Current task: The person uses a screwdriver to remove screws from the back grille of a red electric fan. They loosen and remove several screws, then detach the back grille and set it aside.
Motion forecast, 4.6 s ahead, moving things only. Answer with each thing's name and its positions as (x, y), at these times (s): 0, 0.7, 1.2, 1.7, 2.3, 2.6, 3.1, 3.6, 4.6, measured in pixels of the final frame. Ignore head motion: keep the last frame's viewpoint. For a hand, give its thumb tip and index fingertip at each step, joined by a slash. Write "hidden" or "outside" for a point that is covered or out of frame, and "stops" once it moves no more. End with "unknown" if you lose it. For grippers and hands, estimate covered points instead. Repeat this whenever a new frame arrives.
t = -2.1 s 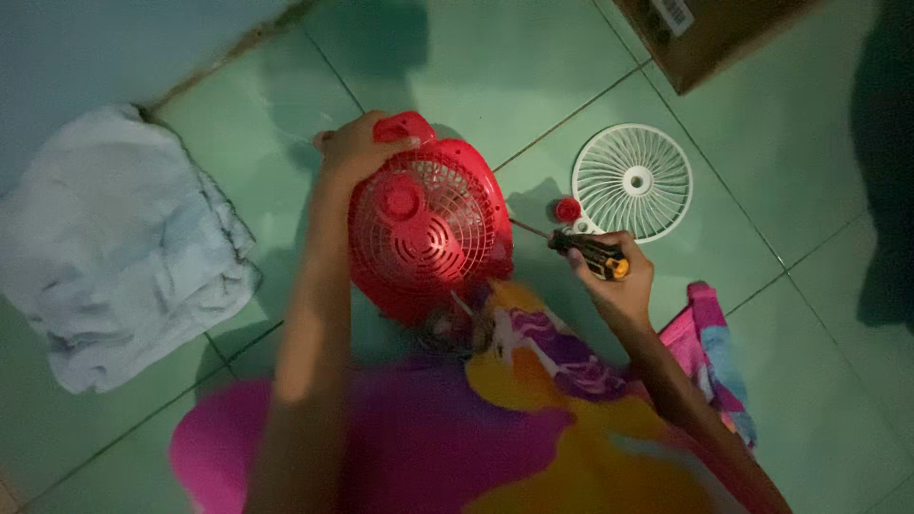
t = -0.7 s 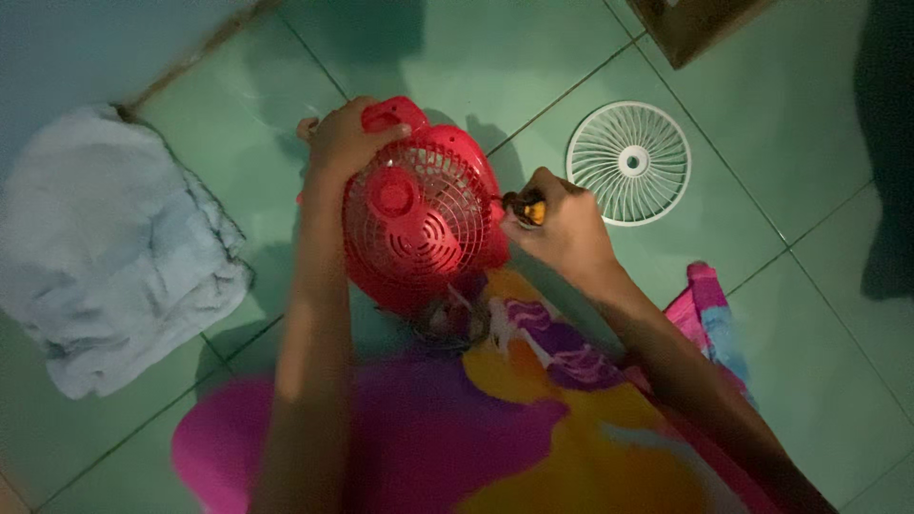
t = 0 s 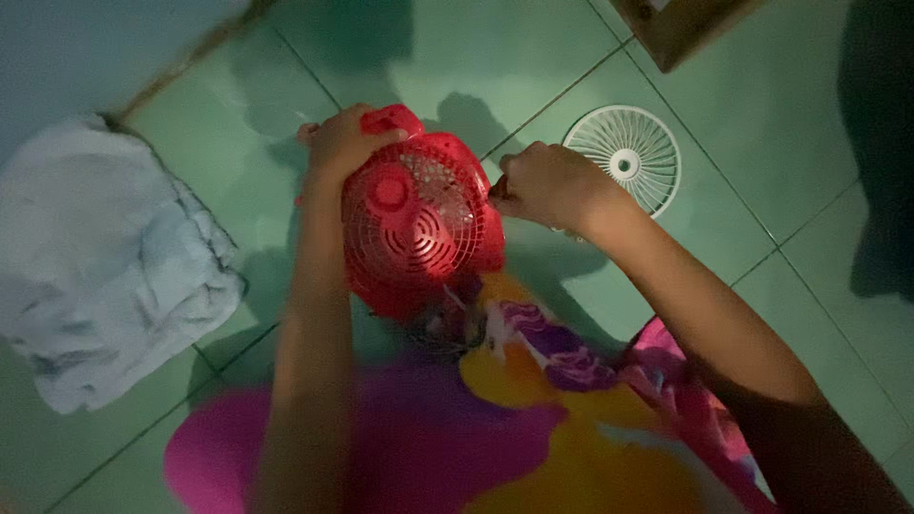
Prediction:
red electric fan: (418, 218) (422, 218) (422, 220) (420, 221) (417, 227) (407, 220) (404, 221) (408, 222) (400, 222)
left hand: (406, 138)/(373, 112) (413, 141)/(378, 116) (408, 141)/(377, 121) (409, 142)/(376, 116) (385, 131)/(370, 108) (467, 214)/(450, 166) (471, 222)/(451, 185) (479, 223)/(455, 175) (504, 202)/(484, 177)
right hand: (494, 203)/(526, 192) (498, 194)/(524, 164) (509, 207)/(492, 184) (493, 217)/(489, 182) (478, 212)/(486, 161) (482, 185)/(511, 163) (480, 172)/(501, 145) (475, 172)/(477, 151) (487, 176)/(522, 170)

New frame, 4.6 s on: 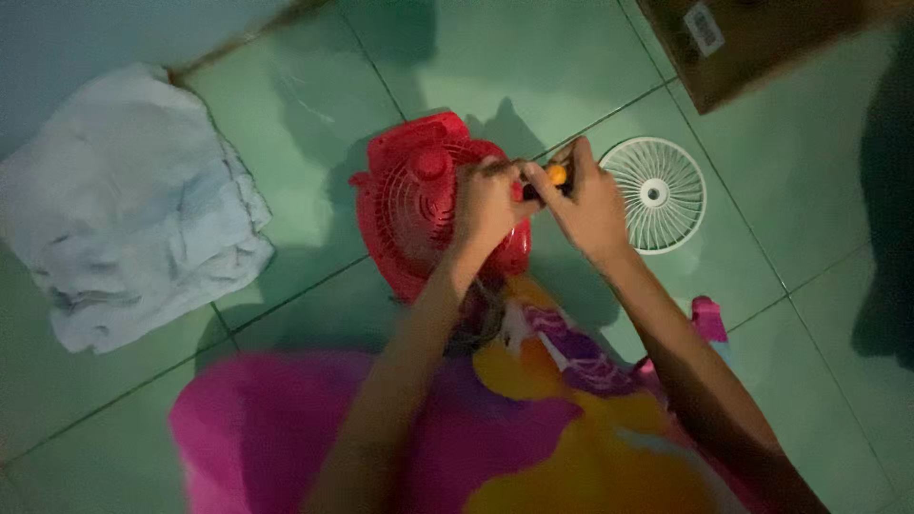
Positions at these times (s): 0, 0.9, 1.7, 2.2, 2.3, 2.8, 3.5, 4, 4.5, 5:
black and yellow screwdriver: (544, 180) (537, 177) (538, 178) (527, 191) (529, 188) (535, 186) (554, 177) (607, 219) (584, 215) (559, 206)
left hand: (539, 200)/(523, 174) (542, 201)/(526, 160) (517, 210)/(505, 174) (499, 178)/(491, 164) (497, 177)/(489, 165) (463, 127)/(450, 112) (448, 123)/(409, 112) (451, 128)/(412, 97) (450, 130)/(417, 96) (450, 129)/(421, 92)
right hand: (530, 170)/(562, 171) (544, 193)/(529, 169) (535, 185)/(536, 164) (541, 200)/(507, 170) (523, 199)/(510, 158) (525, 201)/(523, 164) (538, 175)/(556, 174) (604, 218)/(615, 210) (574, 214)/(589, 203) (541, 215)/(560, 195)

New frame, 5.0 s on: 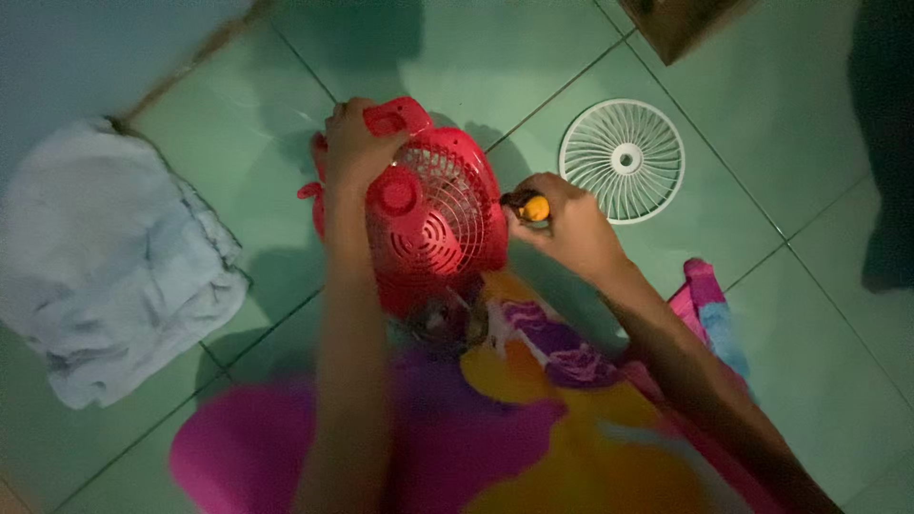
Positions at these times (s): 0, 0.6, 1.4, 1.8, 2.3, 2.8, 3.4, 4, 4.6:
red electric fan: (420, 211) (424, 214) (404, 216) (406, 218) (397, 219) stops
black and yellow screwdriver: (524, 206) (504, 187) (460, 184) (489, 185) (492, 180) (488, 175) (475, 186) (491, 181) (486, 184)
left hand: (406, 136)/(370, 101) (402, 134)/(367, 111) (467, 214)/(462, 170) (505, 192)/(477, 162) (514, 190)/(489, 156) (500, 190)/(489, 171) (491, 202)/(467, 170) (502, 189)/(480, 167) (492, 203)/(480, 189)
right hand: (507, 217)/(524, 194) (490, 179)/(540, 189) (468, 210)/(454, 167) (467, 154)/(503, 150) (497, 176)/(510, 158) (479, 198)/(496, 154) (476, 199)/(471, 163) (491, 161)/(516, 168) (497, 198)/(480, 189)

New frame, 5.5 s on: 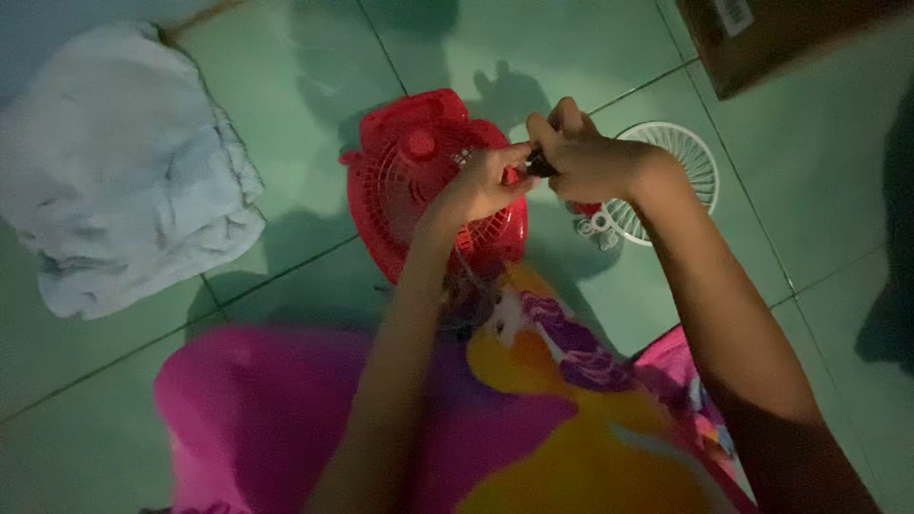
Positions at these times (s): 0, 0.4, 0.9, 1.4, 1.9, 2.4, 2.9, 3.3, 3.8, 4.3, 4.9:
red electric fan: (431, 186) (431, 186) (437, 187) (431, 186) (437, 185) (433, 187) (431, 185) (435, 183) (443, 186) (447, 188) (452, 183)
black and yellow screwdriver: (538, 163) (531, 162) (533, 156) (532, 161) (538, 165) (531, 156) (530, 148) (526, 163) (544, 177) (537, 144) (554, 158)
left hand: (537, 183)/(533, 165) (544, 170)/(530, 156) (538, 181)/(528, 138) (554, 166)/(539, 139) (534, 185)/(541, 158) (555, 169)/(533, 133) (541, 169)/(519, 137) (497, 170)/(464, 111) (438, 138)/(415, 124) (445, 133)/(422, 129) (451, 133)/(423, 122)
right hand: (555, 182)/(541, 145) (526, 120)/(571, 132) (530, 181)/(537, 139) (526, 141)/(566, 157) (530, 186)/(534, 138) (533, 164)/(552, 139) (522, 139)/(559, 140) (521, 181)/(524, 137) (537, 157)/(576, 171) (534, 149)/(539, 125) (529, 164)/(549, 148)

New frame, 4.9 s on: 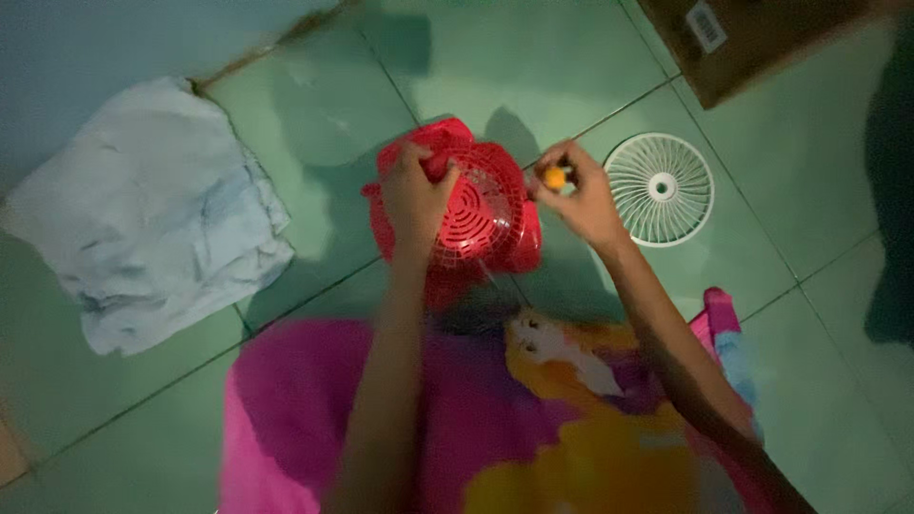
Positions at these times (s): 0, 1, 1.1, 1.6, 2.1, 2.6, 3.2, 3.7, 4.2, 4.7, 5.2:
red electric fan: (457, 208) (470, 225) (474, 229) (475, 229) (473, 229) (466, 223) (445, 210) stops
black and yellow screwdriver: (550, 178) (605, 248) (624, 253) (625, 254) (612, 256) (670, 250) (613, 235) (614, 235) (611, 239) (660, 261) (655, 232)
left hand: (454, 163)/(427, 155) (467, 150)/(444, 134) (470, 149)/(452, 131) (475, 149)/(466, 137) (476, 148)/(462, 135) (455, 143)/(437, 130) (411, 130)/(393, 117) (411, 130)/(394, 117) (406, 134)/(388, 122) (409, 132)/(389, 120) (413, 132)/(397, 122)
right hand: (528, 186)/(545, 170) (592, 255)/(598, 234) (612, 252)/(620, 241) (620, 242)/(629, 247) (606, 248)/(617, 245) (705, 237)/(688, 244) (650, 227)/(627, 240) (642, 228)/(624, 228) (630, 234)/(621, 230) (695, 275)/(677, 257) (680, 215)/(664, 219)

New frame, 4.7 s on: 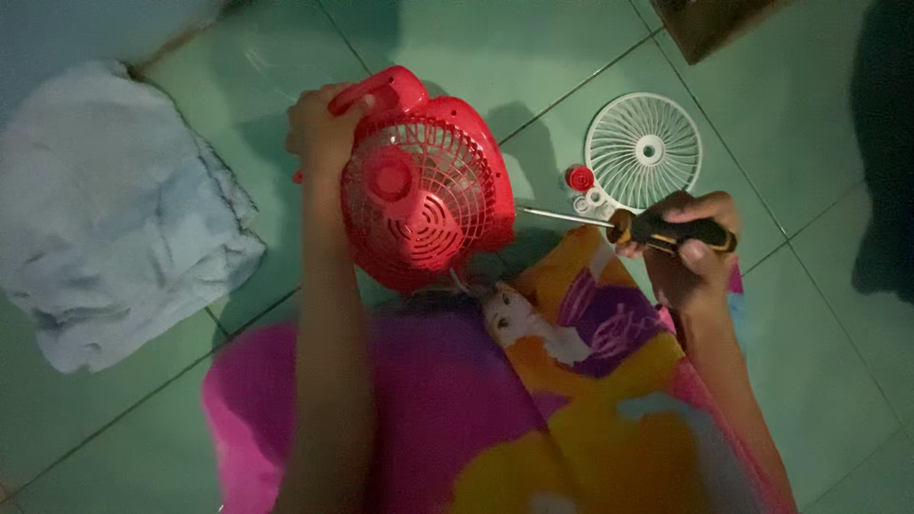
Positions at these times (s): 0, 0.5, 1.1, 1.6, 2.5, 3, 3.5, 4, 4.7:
red electric fan: (421, 184) (425, 185) (423, 192) (423, 191) (440, 208) (426, 208) (419, 201) (424, 203) (408, 199)
black and yellow screwdriver: (650, 230) (643, 197) (570, 178) (554, 178) (528, 175) (519, 194) (527, 191) (516, 175) (512, 179)
left hand: (369, 99)/(346, 87) (374, 100)/(356, 89) (379, 104)/(365, 92) (377, 108)/(364, 101) (420, 104)/(406, 96) (502, 216)/(512, 145) (518, 205)/(498, 187) (523, 184)/(503, 160) (513, 200)/(500, 175)
right hand: (688, 244)/(668, 224) (671, 177)/(653, 182) (564, 163)/(575, 176) (545, 163)/(560, 173) (502, 182)/(532, 169) (508, 223)/(498, 177) (534, 221)/(505, 187) (522, 170)/(529, 158) (519, 189)/(514, 166)

